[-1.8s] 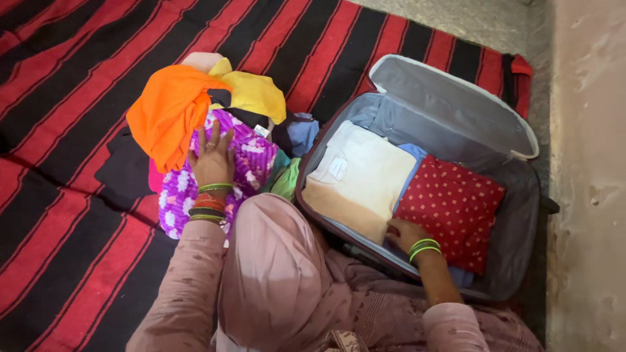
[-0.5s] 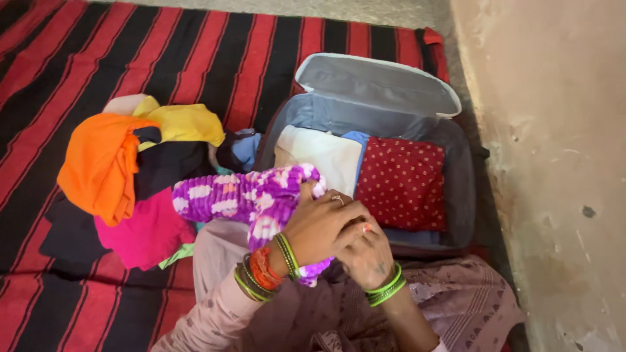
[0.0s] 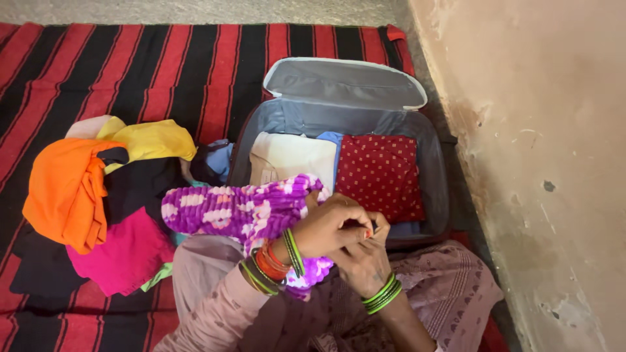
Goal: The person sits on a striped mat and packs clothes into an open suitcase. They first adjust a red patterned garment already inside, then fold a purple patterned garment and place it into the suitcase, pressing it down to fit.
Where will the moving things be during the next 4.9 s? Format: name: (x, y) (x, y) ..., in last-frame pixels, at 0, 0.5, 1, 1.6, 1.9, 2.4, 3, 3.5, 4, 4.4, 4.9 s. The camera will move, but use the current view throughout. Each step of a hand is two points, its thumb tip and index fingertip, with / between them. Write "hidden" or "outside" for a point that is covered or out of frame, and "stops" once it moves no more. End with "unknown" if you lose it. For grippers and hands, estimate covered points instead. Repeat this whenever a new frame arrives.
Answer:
purple patterned fleece hoodie: (262, 215) (344, 223) (365, 212) (343, 211) (337, 215) (323, 192) (372, 127) (347, 125) (306, 194) (307, 197) (309, 190)
left hand: (366, 237)/(368, 231) (382, 225)/(396, 178) (326, 165)/(334, 156) (311, 225)/(328, 212) (292, 219)/(305, 204) (247, 173)/(252, 158) (262, 79)/(267, 51) (248, 79)/(223, 58) (284, 198)/(275, 177) (284, 195)/(273, 171) (288, 202)/(293, 194)
right hand: (335, 248)/(323, 245) (397, 197)/(394, 186) (402, 208)/(437, 182) (348, 241)/(414, 198) (390, 218)/(401, 194) (442, 185)/(448, 188) (533, 84)/(545, 79) (426, 206)/(444, 184) (328, 231)/(337, 203) (369, 222)/(377, 206) (378, 206)/(382, 202)

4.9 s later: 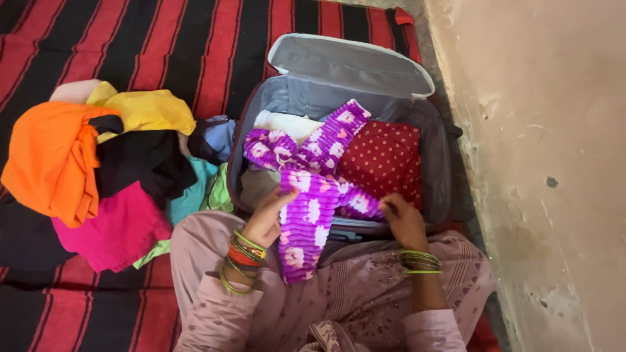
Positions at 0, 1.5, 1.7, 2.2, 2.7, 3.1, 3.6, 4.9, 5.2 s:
purple patterned fleece hoodie: (313, 184) (314, 177) (318, 176) (346, 111) (328, 99) (335, 136) (342, 143) (343, 153) (339, 153)
left hand: (292, 196)/(298, 188) (273, 185)/(278, 174) (267, 186)/(272, 170) (284, 66)/(282, 61) (292, 123)/(295, 115) (299, 169)/(305, 147) (302, 207)/(308, 170) (305, 155)/(287, 144) (305, 150)/(298, 150)
right hand: (381, 205)/(386, 201) (400, 197)/(406, 184) (418, 201)/(423, 182) (457, 101)/(448, 96) (416, 138)/(415, 123) (415, 168)/(412, 159) (397, 186)/(391, 184) (399, 174)/(422, 168) (397, 174)/(404, 168)

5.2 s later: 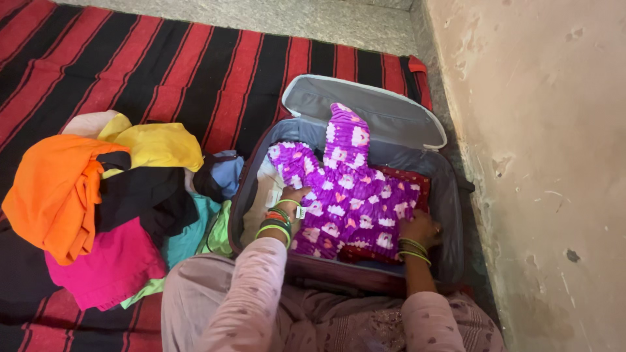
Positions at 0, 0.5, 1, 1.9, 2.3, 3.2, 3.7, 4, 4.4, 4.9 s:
left hand: (310, 188)/(303, 186) (287, 183)/(283, 186) (333, 230)/(343, 206) (319, 220)/(328, 209) (307, 214)/(288, 205) (298, 224)/(296, 200) (301, 206)/(301, 199) (301, 207)/(301, 200) stops
right hand: (403, 222)/(410, 217) (411, 220)/(410, 218) (363, 234)/(359, 212) (373, 236)/(375, 232) (399, 232)/(422, 222) (403, 231)/(409, 210) (417, 230)/(424, 211) (401, 233)/(405, 219) (384, 225)/(396, 215) (371, 245)/(371, 238)

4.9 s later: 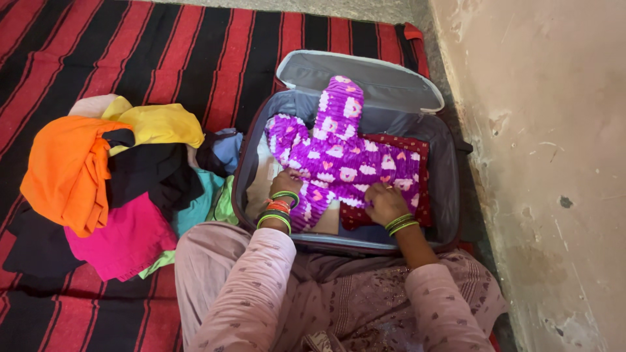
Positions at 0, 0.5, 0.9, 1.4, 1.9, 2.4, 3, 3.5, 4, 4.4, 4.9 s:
purple patterned fleece hoodie: (340, 166) (340, 166) (342, 167) (342, 162) (342, 173) (341, 174) (342, 179) stops
left hand: (299, 181)/(298, 175) (294, 187)/(291, 180) (329, 212)/(344, 198) (331, 199)/(339, 189) (334, 201)/(335, 186) (327, 203)/(328, 190) (317, 169)/(313, 148) (296, 155)/(289, 148) (325, 191)/(334, 175) (308, 179)/(311, 164) (323, 198)/(326, 177)
right hand: (370, 207)/(370, 200) (384, 204)/(380, 199) (376, 217)/(382, 207) (377, 196)/(373, 192) (360, 195)/(360, 179) (381, 176)/(391, 156) (397, 169)/(406, 165) (411, 164)/(412, 163) (365, 186)/(363, 168) (388, 186)/(394, 171) (357, 207)/(363, 172)

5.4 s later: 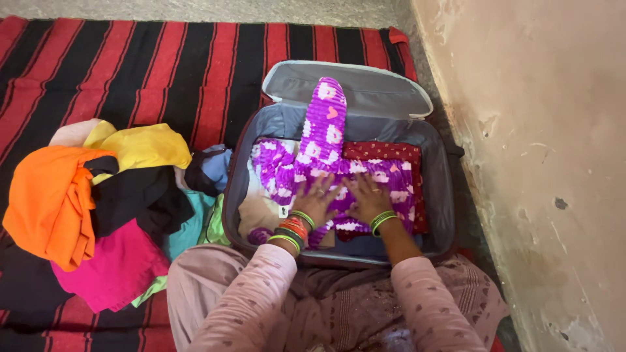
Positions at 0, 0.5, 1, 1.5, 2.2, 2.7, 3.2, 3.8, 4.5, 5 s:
left hand: (337, 212)/(342, 181) (312, 224)/(318, 202) (310, 212)/(303, 196) (299, 200)/(300, 179) (291, 184)/(285, 175) (303, 210)/(300, 182) (310, 220)/(311, 196) (317, 224)/(316, 215) (317, 228)/(313, 222) (314, 223)/(316, 221)
right hand: (347, 215)/(345, 179) (375, 234)/(366, 198) (368, 239)/(364, 201) (339, 222)/(337, 181) (335, 238)/(332, 219) (333, 221)/(334, 187) (329, 234)/(320, 208) (329, 229)/(320, 206) (331, 223)/(323, 191) (323, 205)/(319, 186)

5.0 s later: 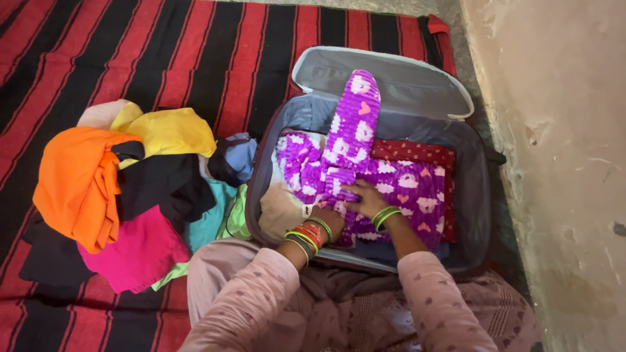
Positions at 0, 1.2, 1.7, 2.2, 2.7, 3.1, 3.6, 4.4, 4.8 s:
left hand: (335, 226)/(336, 223) (338, 237)/(336, 222) (341, 220)/(340, 219) (341, 232)/(336, 227) (334, 226)/(334, 218) (336, 226)/(337, 218) (328, 201)/(326, 201) (330, 207)/(333, 183) (321, 207)/(325, 190)
right hand: (345, 207)/(342, 187) (335, 204)/(330, 184) (347, 197)/(343, 184) (338, 204)/(337, 178) (345, 186)/(344, 179) (372, 134)/(382, 127) (354, 164)/(355, 158) (346, 195)/(345, 184) (349, 194)/(352, 188)

